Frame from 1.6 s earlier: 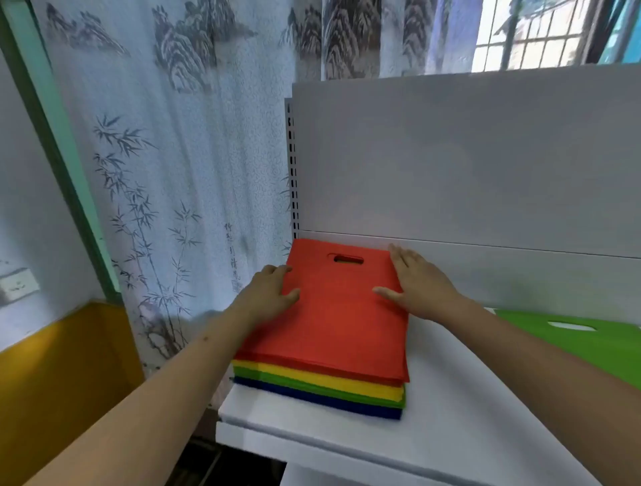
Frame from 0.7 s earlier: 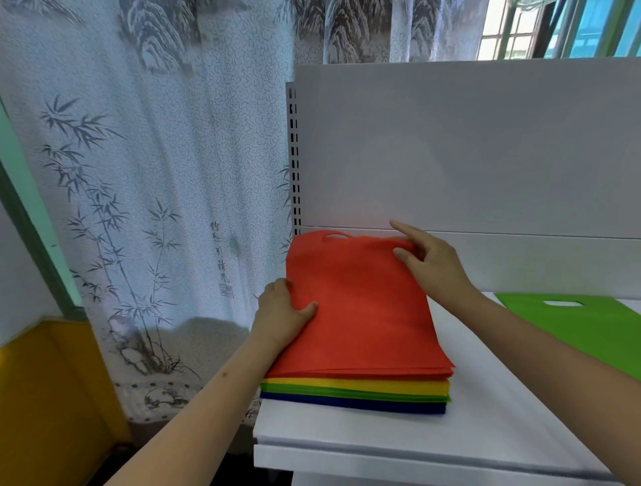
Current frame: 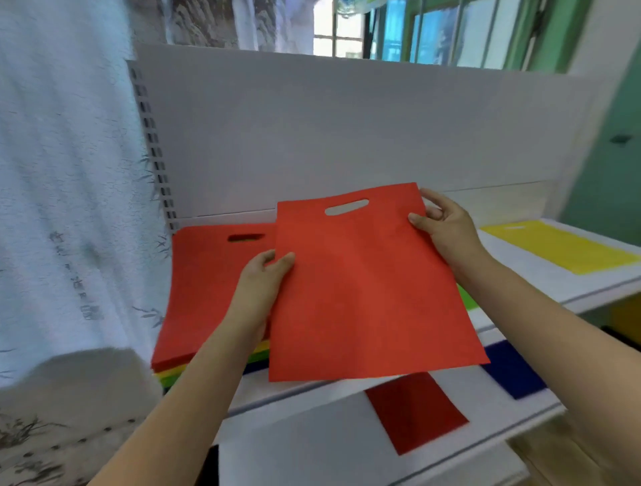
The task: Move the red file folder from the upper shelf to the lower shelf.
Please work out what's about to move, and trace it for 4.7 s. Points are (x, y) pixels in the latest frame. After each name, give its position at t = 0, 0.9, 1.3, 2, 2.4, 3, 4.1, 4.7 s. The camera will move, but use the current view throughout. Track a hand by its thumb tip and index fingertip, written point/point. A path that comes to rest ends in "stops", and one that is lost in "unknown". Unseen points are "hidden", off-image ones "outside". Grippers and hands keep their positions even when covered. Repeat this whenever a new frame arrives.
red flat bag with cut-out handle: (366, 289) (558, 348) (575, 413) (427, 398) (416, 396) (419, 397) (426, 391) (412, 398)
left hand: (293, 256)/(291, 254) (501, 316)/(488, 301) (526, 426)/(526, 412) (392, 403)/(393, 398) (385, 396)/(369, 400) (418, 439)/(390, 417) (429, 431)/(402, 403) (466, 432)/(449, 401)
right hand: (409, 221)/(415, 192) (600, 284)/(591, 290) (610, 371)/(611, 375) (481, 425)/(479, 430) (469, 421)/(465, 421) (483, 430)/(465, 419) (461, 398)/(459, 382) (480, 378)/(477, 383)

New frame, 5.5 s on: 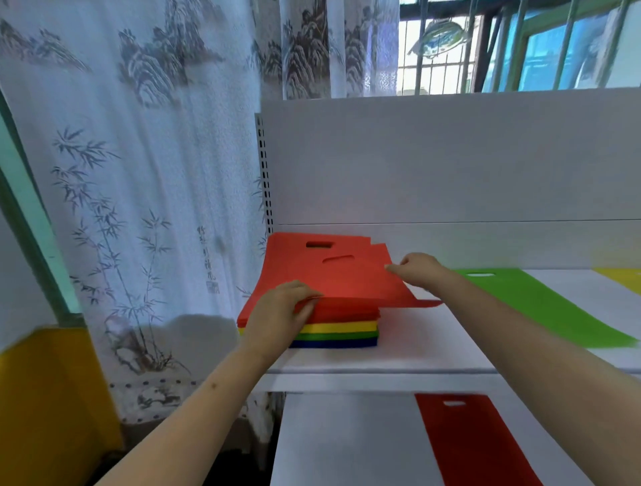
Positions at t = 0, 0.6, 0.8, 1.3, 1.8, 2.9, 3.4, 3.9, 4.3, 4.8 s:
red flat bag with cut-out handle: (340, 279) (373, 264) (421, 282) outside outside (477, 439) (474, 441) (468, 442) stops
left hand: (315, 302)/(322, 295) (310, 297)/(301, 264) (352, 301)/(345, 282) (486, 480)/(498, 484) outside outside/(444, 456) outside/(449, 465) outside/(489, 439) (443, 458)/(431, 426) (293, 309)/(300, 303)
right hand: (386, 269)/(402, 276) (432, 236)/(429, 233) (504, 260)/(497, 259) outside (600, 464)/(591, 464) (536, 483)/(538, 481) outside/(533, 477) (526, 429)/(518, 406) (465, 432)/(451, 404) (356, 283)/(358, 255)

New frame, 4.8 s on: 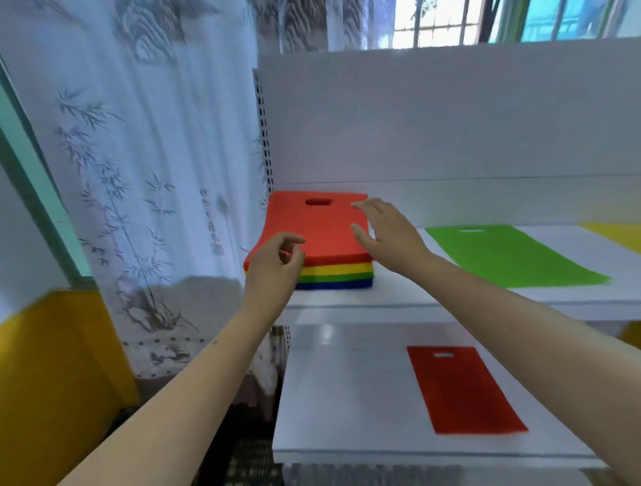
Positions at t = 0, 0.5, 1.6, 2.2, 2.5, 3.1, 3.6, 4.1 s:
red flat bag with cut-out handle: (312, 228) (312, 228) (371, 217) (553, 422) (538, 450) (461, 384) stops
left hand: (295, 245)/(302, 241) (301, 245)/(278, 230) (332, 214)/(311, 204) (495, 401)/(498, 408) (481, 430)/(488, 434) (432, 387)/(432, 388) (428, 390)/(421, 380) (435, 397)/(424, 384)
right hand: (353, 226)/(356, 201) (335, 224)/(350, 198) (428, 178)/(422, 183) (627, 376)/(622, 363) (580, 399)/(573, 391) (516, 407)/(516, 418) (514, 424)/(509, 417) (505, 425)/(519, 420)

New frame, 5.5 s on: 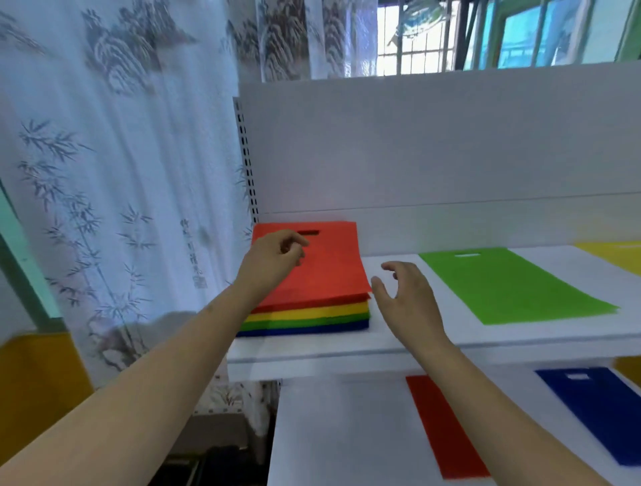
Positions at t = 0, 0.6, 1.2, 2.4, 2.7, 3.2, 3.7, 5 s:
red flat bag with cut-out handle: (312, 266) (302, 276) (317, 236) outside (514, 469) (463, 419) (460, 418) (455, 407)
left hand: (295, 246)/(307, 245) (275, 249)/(269, 232) (279, 185)/(288, 195) (502, 419)/(495, 426) (456, 404)/(456, 404) (429, 423)/(413, 413) (438, 429)/(426, 413) (307, 235)/(306, 224)
right hand: (374, 277)/(382, 263) (330, 277)/(344, 267) (363, 262)/(369, 242) outside outside (524, 463)/(527, 457) (515, 454)/(524, 451) (368, 275)/(372, 263)

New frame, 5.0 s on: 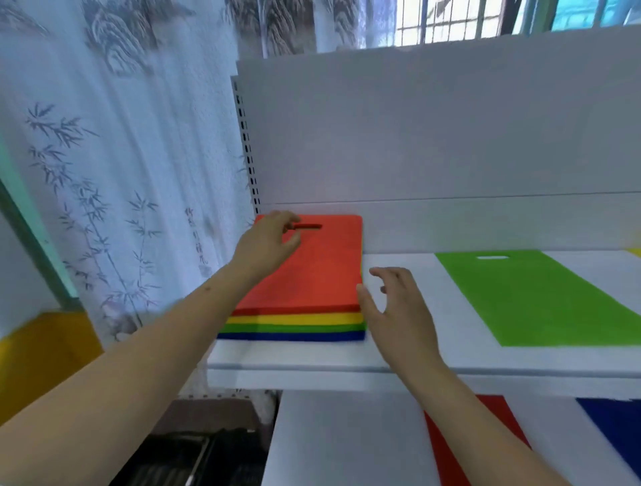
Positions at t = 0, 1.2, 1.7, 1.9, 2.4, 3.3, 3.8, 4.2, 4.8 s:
red flat bag with cut-out handle: (309, 266) (340, 255) (510, 408) outside (486, 463) (473, 434) (472, 440) stops
left hand: (300, 232)/(301, 219) (307, 201)/(302, 207) (460, 328)/(483, 303) (486, 459)/(516, 448) (433, 422)/(443, 402) (442, 420)/(433, 399) (475, 441)/(465, 417) (443, 420)/(470, 424) (264, 296)/(240, 284)
right hand: (360, 283)/(368, 268) (397, 269)/(387, 255) (604, 480)/(606, 451) outside outside (533, 449)/(533, 450) (526, 420)/(523, 416) (465, 337)/(466, 365) (316, 291)/(338, 271)

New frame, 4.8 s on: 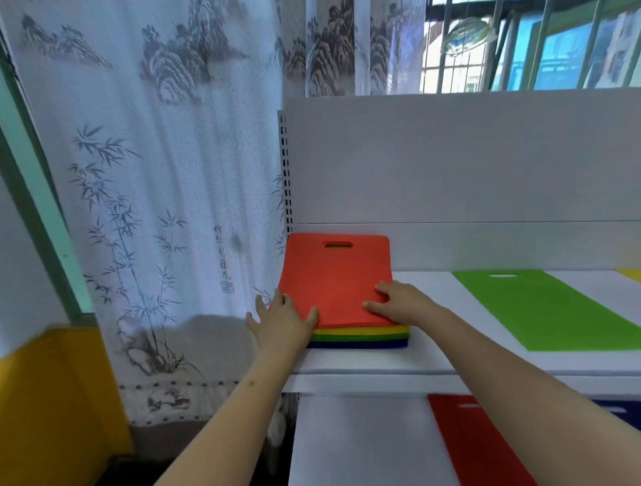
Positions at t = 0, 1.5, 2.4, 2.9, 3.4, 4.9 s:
red flat bag with cut-out handle: (335, 281) outside (483, 442) (483, 443) (484, 442) hidden
left hand: (314, 307)/(286, 297) outside (480, 472)/(474, 469) (485, 478)/(452, 461) outside/(471, 480) (317, 297)/(280, 283)
right hand: (362, 303)/(376, 285) (604, 447)/(609, 466) (540, 442)/(550, 453) outside/(551, 469) outside/(556, 485) (365, 269)/(376, 239)

